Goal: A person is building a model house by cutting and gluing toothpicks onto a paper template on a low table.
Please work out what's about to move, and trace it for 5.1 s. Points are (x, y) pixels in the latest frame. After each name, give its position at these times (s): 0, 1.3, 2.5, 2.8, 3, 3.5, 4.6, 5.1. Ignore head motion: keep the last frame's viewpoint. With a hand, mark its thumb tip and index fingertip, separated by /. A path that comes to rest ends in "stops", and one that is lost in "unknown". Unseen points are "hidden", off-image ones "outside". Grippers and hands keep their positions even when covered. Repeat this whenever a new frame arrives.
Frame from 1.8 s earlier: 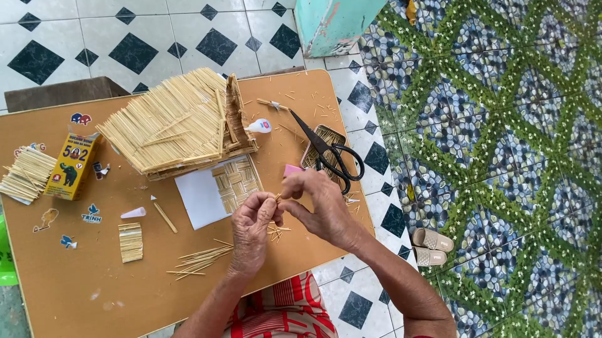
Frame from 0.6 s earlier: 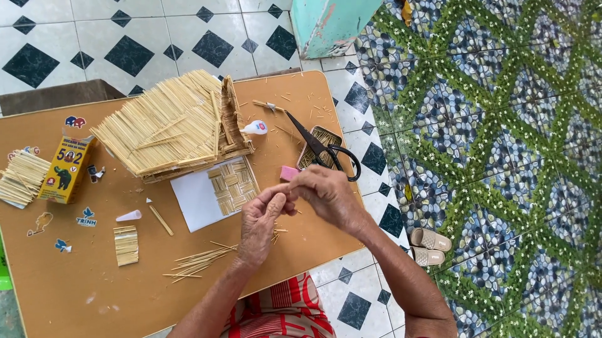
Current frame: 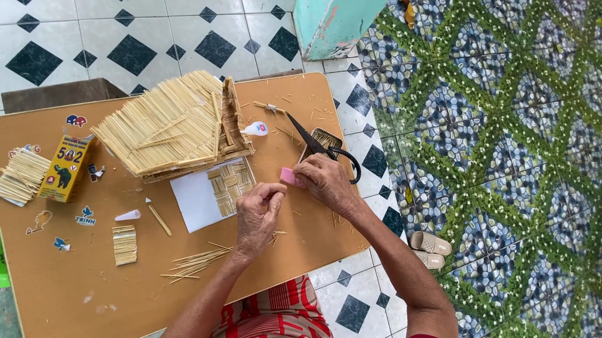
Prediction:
short toothpick pieces: hidden hidden (289, 189) (286, 197) (283, 200) (281, 197) (289, 185) hidden
right hand: (296, 175)/(298, 173) (294, 179)/(299, 178) (294, 191)/(295, 186) (290, 203)/(288, 194) (289, 207)/(286, 199) (279, 212)/(281, 193) (295, 184)/(292, 186) (298, 174)/(297, 173)

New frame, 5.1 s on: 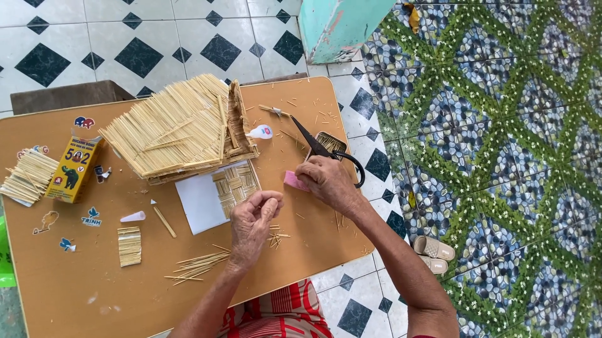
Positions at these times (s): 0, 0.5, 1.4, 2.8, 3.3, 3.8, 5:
left hand: (274, 199)/(281, 197) (276, 199)/(282, 198) (284, 181)/(290, 174) (282, 181)/(289, 181) (280, 181)/(287, 180) (281, 192)/(286, 188) (284, 194)/(288, 197)
right hand: (300, 177)/(300, 176) (299, 182)/(301, 178) (297, 177)/(298, 176) (297, 183)/(299, 181) (294, 182)/(293, 183) (290, 188)/(290, 180) (291, 197)/(292, 187)

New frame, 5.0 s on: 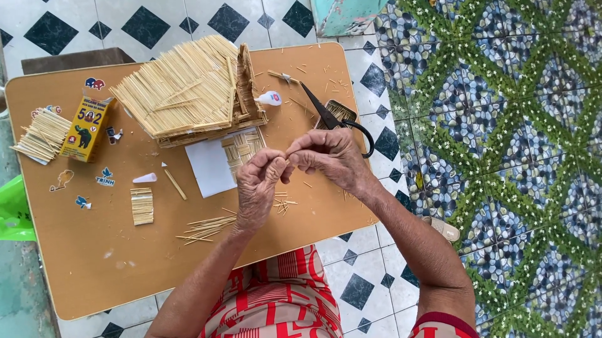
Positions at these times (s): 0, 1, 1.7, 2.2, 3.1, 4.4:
short toothpick pieces: (286, 158) hidden hidden hidden (260, 180) (268, 177)
left hand: (284, 158)/(288, 162) (269, 164)/(276, 170) (270, 162)/(277, 157) (267, 167)/(275, 165) (263, 182)/(265, 180) (266, 178)/(267, 181)
right hand: (290, 161)/(292, 151) (299, 152)/(303, 151) (301, 145)/(298, 146) (303, 150)/(305, 148) (263, 183)/(263, 174) (318, 145)/(319, 131)

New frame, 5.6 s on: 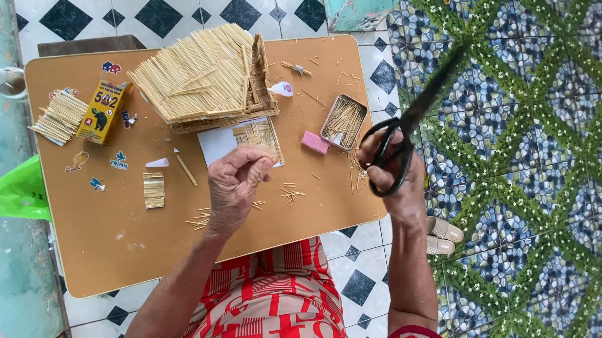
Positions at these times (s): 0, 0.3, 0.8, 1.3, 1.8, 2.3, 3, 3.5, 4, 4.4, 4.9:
black scissors: (409, 122) (358, 163) (317, 171) (315, 175) (322, 178) (367, 165) (336, 182) (334, 183) (333, 184) (333, 185) (333, 190)
short toothpick pieces: (274, 160) (288, 155) (289, 152) (288, 158) (294, 163) (318, 160) (312, 161) (309, 164) (307, 164) (307, 165) (311, 173)
left hand: (271, 158)/(273, 160) (283, 154)/(286, 160) (290, 154)/(290, 155) (290, 161)/(290, 163) (300, 164)/(299, 166) (319, 161)/(320, 166) (313, 162)/(312, 165) (312, 167)/(312, 167) (309, 166)/(310, 169) (311, 166)/(312, 169) (312, 173)/(310, 179)
right hand: (366, 170)/(379, 136) (353, 219)/(343, 164) (300, 215)/(324, 163) (300, 210)/(324, 166) (307, 214)/(327, 173) (348, 177)/(365, 173) (316, 213)/(345, 180) (314, 210)/(343, 179) (320, 209)/(343, 180) (319, 208)/(343, 184) (322, 202)/(340, 194)

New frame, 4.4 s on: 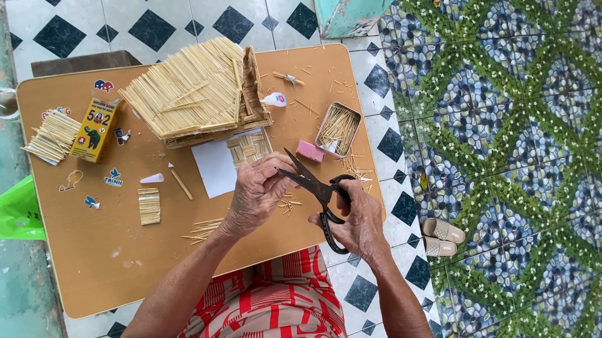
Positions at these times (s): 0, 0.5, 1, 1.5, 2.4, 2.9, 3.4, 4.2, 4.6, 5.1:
black scissors: (323, 192) (323, 197) (339, 178) (339, 115) (335, 121) stops
short toothpick pieces: (294, 174) (298, 182) (291, 171) (253, 180) (245, 195) (249, 195) (250, 191) (248, 193) (247, 191) (231, 181)
left hand: (298, 175)/(299, 177) (299, 182)/(298, 187) (287, 172)/(290, 177) (246, 180)/(250, 184) (240, 194)/(243, 199) (254, 203)/(255, 199) (250, 193)/(254, 197) (248, 194)/(250, 199) (248, 192)/(250, 198) (233, 179)/(229, 184)
right hand: (310, 215)/(334, 190) (313, 209)/(332, 200) (329, 200)/(349, 183) (338, 142)/(355, 125) (305, 162)/(304, 150) (251, 200)/(251, 192) (252, 189)/(253, 190) (248, 189)/(250, 191) (250, 191)/(250, 191) (260, 173)/(252, 165)

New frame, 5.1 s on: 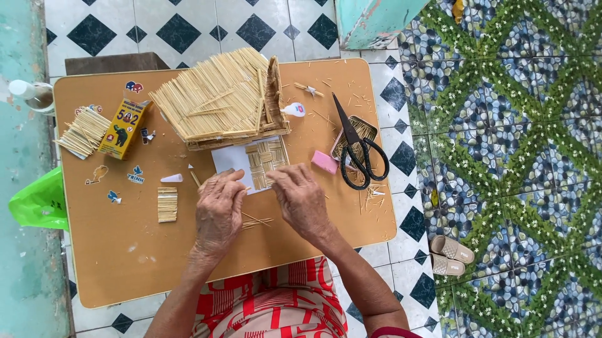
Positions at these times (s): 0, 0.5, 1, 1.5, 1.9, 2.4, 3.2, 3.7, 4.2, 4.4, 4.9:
short toothpick pieces: (246, 190) (241, 190) (242, 191) (239, 189) (240, 188) (240, 187) (257, 198) (262, 196) (257, 196) (255, 195) (242, 178)
left hand: (248, 188)/(244, 192) (242, 189)/(237, 192) (240, 190)/(235, 193) (238, 189)/(233, 192) (238, 187)/(234, 190) (239, 187)/(234, 190) (259, 200)/(260, 201) (260, 201)/(261, 200) (254, 200)/(257, 200) (254, 198)/(257, 199) (241, 183)/(243, 188)
right hand: (275, 183)/(268, 175) (294, 179)/(290, 162) (291, 182)/(289, 163) (289, 186)/(288, 166) (289, 186)/(287, 167) (291, 185)/(289, 166) (261, 198)/(259, 197) (264, 197)/(263, 196) (260, 196)/(262, 197) (258, 194)/(261, 195) (245, 176)/(251, 176)

